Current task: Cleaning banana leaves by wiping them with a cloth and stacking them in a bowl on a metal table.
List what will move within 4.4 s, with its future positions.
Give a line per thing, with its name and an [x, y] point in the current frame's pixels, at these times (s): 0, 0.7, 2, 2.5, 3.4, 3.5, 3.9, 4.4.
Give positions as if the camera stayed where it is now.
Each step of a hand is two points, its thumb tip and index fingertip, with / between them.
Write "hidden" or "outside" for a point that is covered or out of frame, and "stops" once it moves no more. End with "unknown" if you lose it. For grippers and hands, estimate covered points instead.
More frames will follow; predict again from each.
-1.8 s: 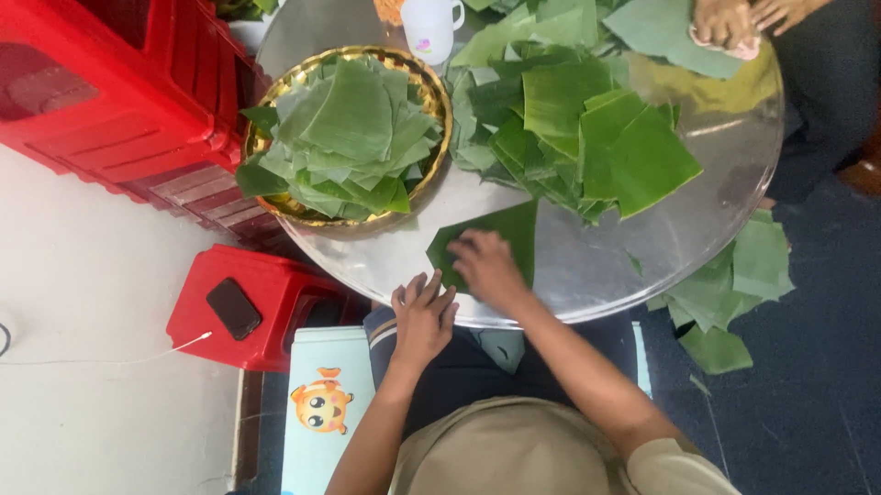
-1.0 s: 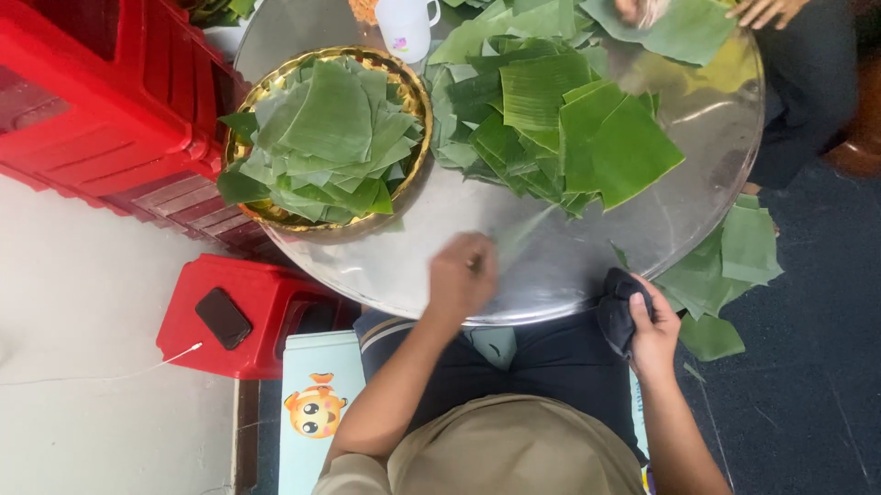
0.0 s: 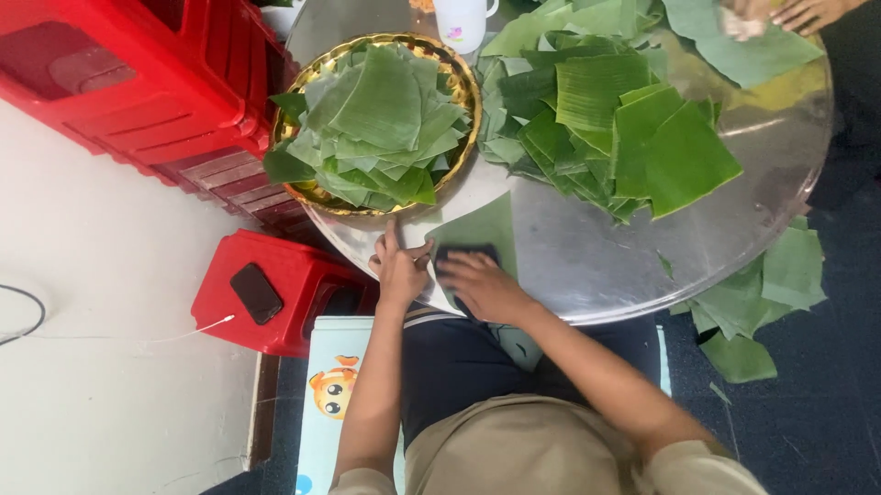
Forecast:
dark wiping cloth: [464, 264] [465, 259] [585, 287] [587, 289] [491, 282] [461, 271] [500, 236] [525, 272]
tapered banana leaf piece: [479, 245] [479, 242] [383, 107] [374, 113] stops
square banana leaf piece: hidden hidden hidden hidden [487, 261] [495, 259] [478, 283] [482, 265]
left hand: [427, 259]/[435, 244] [422, 258]/[430, 242] [373, 106]/[313, 90] [537, 145]/[519, 138] [446, 292]/[419, 253] [440, 292]/[421, 250] [450, 291]/[435, 261] [448, 263]/[445, 262]
right hand: [453, 290]/[438, 283] [448, 285]/[436, 268] [588, 280]/[575, 270] [588, 281]/[574, 272] [486, 280]/[478, 268] [442, 281]/[434, 271] [471, 249]/[469, 224] [507, 284]/[495, 264]

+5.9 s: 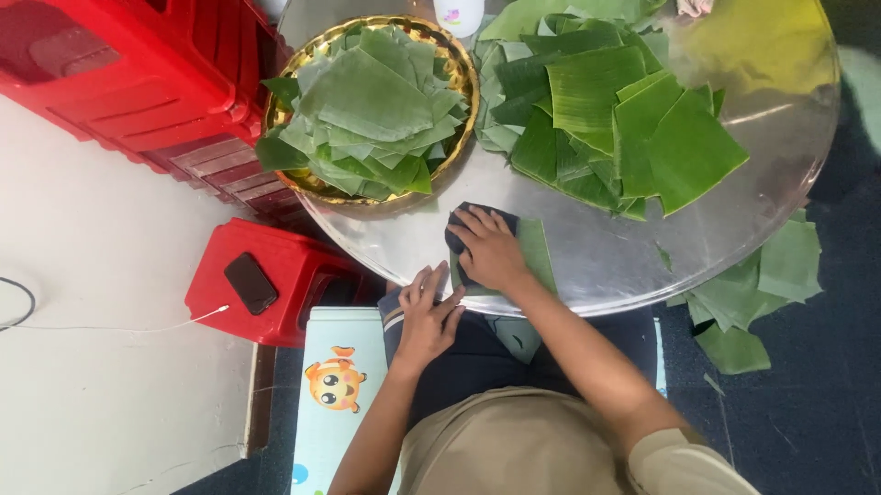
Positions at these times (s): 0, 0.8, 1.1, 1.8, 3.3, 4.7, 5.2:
dark wiping cloth: [476, 237] [533, 242] [495, 251] [539, 273] [584, 284] [589, 275] [589, 287]
square banana leaf piece: [512, 257] [491, 254] [506, 257] [497, 256] [503, 263] [404, 84] [404, 84]
left hand: [462, 306]/[464, 290] [465, 306]/[465, 289] [464, 306]/[465, 293] [463, 302]/[464, 292] [477, 232]/[478, 205] [523, 159]/[506, 159] [466, 237]/[456, 240]
right hand: [465, 250]/[449, 228] [512, 257]/[505, 233] [475, 282]/[456, 258] [531, 261]/[519, 255] [584, 286]/[566, 293] [582, 286]/[570, 290] [591, 286]/[575, 296]

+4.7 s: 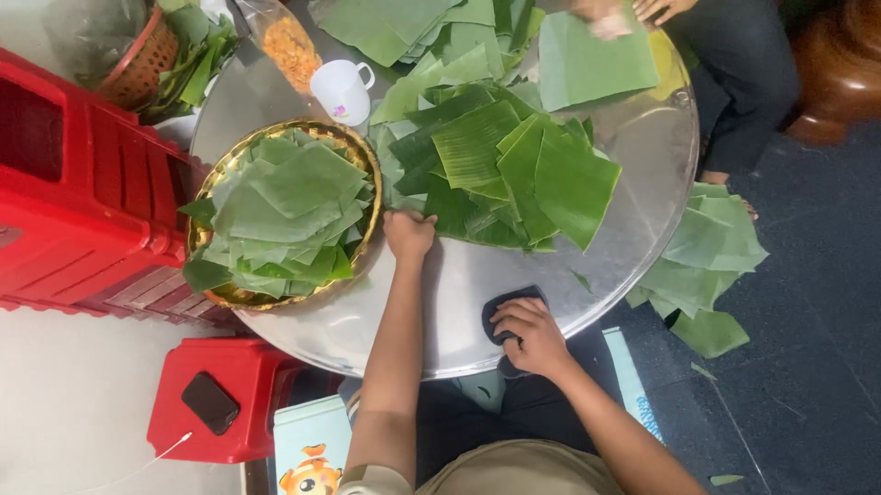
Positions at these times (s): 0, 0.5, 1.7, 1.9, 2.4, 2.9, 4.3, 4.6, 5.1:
dark wiping cloth: [511, 318] [511, 331] [413, 327] [421, 283] [460, 360] [571, 364] [428, 293] [459, 321] [408, 306]
square banana leaf piece: hidden [430, 276] [416, 304] [408, 319] [423, 311] [420, 313] [476, 278] [468, 283] [468, 285]
left hand: [433, 218]/[419, 222] [395, 307]/[387, 311] [380, 352]/[341, 320] [380, 353]/[341, 321] [396, 285]/[401, 256] [393, 284]/[394, 261] [391, 318]/[400, 306] [400, 315]/[400, 304] [404, 325]/[389, 301]
right hand: [507, 330]/[497, 337] [513, 329]/[499, 343] [393, 358]/[378, 344] [385, 310]/[389, 277] [451, 372]/[435, 363] [583, 335]/[572, 322] [422, 316]/[405, 303] [454, 340]/[436, 337] [411, 318]/[393, 299]

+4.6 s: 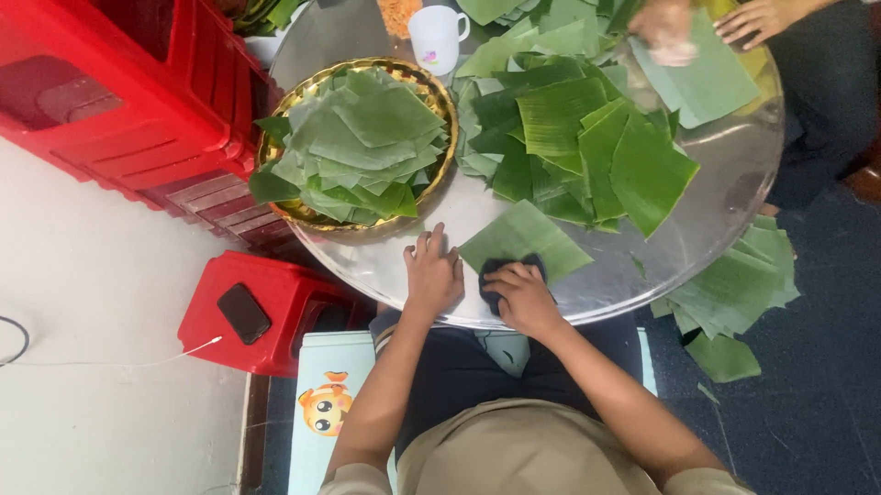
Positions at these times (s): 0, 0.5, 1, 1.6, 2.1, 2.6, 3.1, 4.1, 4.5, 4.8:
dark wiping cloth: [511, 281] [469, 255] [495, 241] [505, 283] [483, 255] [527, 252] [574, 314] [574, 295] [574, 295] [515, 315]
square banana leaf piece: [526, 247] [524, 250] [516, 260] [511, 256] [520, 258] [497, 262] [507, 264] [355, 132] stops
long banana leaf piece: hidden hidden hidden hidden hidden hidden hidden hidden [526, 226] [492, 267]
left hand: [458, 263]/[457, 253] [457, 274]/[446, 249] [468, 281]/[449, 249] [466, 282]/[454, 252] [474, 303]/[447, 251] [478, 298]/[447, 250] [469, 258]/[455, 234] [502, 181]/[484, 188] [479, 248]/[471, 253] [454, 310]/[428, 255]
right hand: [502, 297]/[485, 292] [470, 267]/[455, 245] [481, 263]/[467, 240] [513, 300]/[489, 309] [468, 271]/[452, 251] [514, 275]/[499, 254] [584, 326]/[558, 325] [578, 300]/[558, 296] [574, 301]/[556, 296] [518, 311]/[503, 298]

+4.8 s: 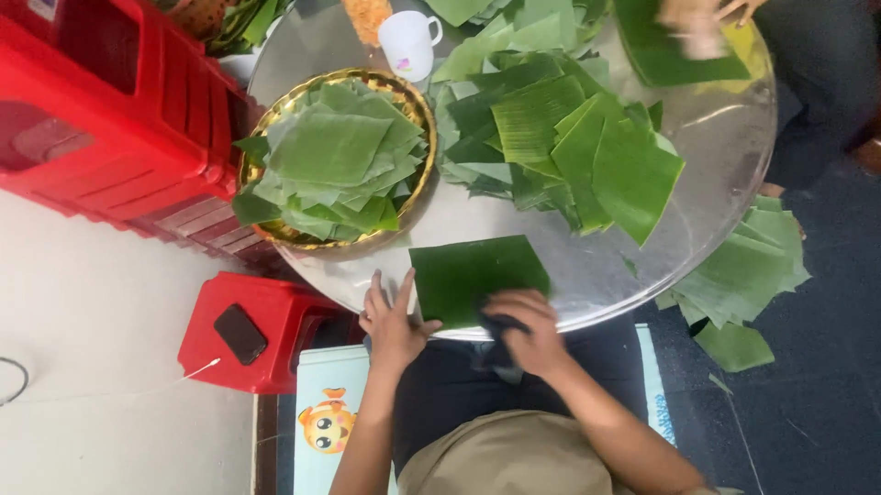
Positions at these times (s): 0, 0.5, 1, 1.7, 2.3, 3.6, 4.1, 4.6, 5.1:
dark wiping cloth: [500, 330] [450, 274] [537, 260] [485, 298] [634, 346] [437, 264] [478, 298] [488, 301] [441, 260]
left hand: [441, 326]/[411, 271] [443, 335]/[407, 279] [446, 337]/[423, 275] [432, 281]/[417, 259] [434, 270]/[433, 253] [403, 282]/[404, 269] [419, 284]/[404, 269] [435, 291]/[408, 272] [427, 292]/[411, 272]
right hand: [503, 325]/[487, 312] [445, 291]/[436, 256] [530, 265]/[524, 243] [484, 336]/[456, 309] [653, 348]/[628, 327] [433, 288]/[408, 269] [485, 314]/[454, 311] [509, 301]/[478, 313] [418, 275]/[413, 256]

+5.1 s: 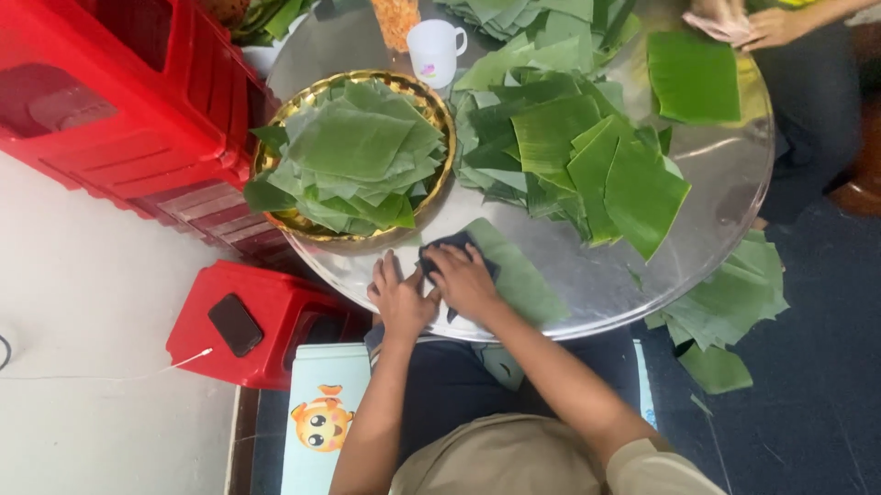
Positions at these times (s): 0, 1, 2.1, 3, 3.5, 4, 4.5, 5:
dark wiping cloth: [454, 260] [518, 236] [502, 310] [580, 297] [578, 294] [583, 295] [591, 298] [465, 281]
long banana leaf piece: [504, 274] [488, 281] [492, 271] [495, 278] [351, 132] stops
left hand: [439, 290]/[424, 269] [448, 291]/[423, 268] [450, 289]/[426, 265] [450, 261]/[449, 254] [351, 173]/[286, 151] [490, 202]/[494, 173] [470, 326]/[477, 319] [446, 345]/[455, 326]
right hand: [431, 273]/[426, 254] [497, 234]/[489, 222] [489, 321]/[477, 310] [571, 304]/[570, 289] [575, 297]/[570, 285] [579, 295]/[575, 290] [592, 283]/[588, 274] [446, 286]/[445, 273]

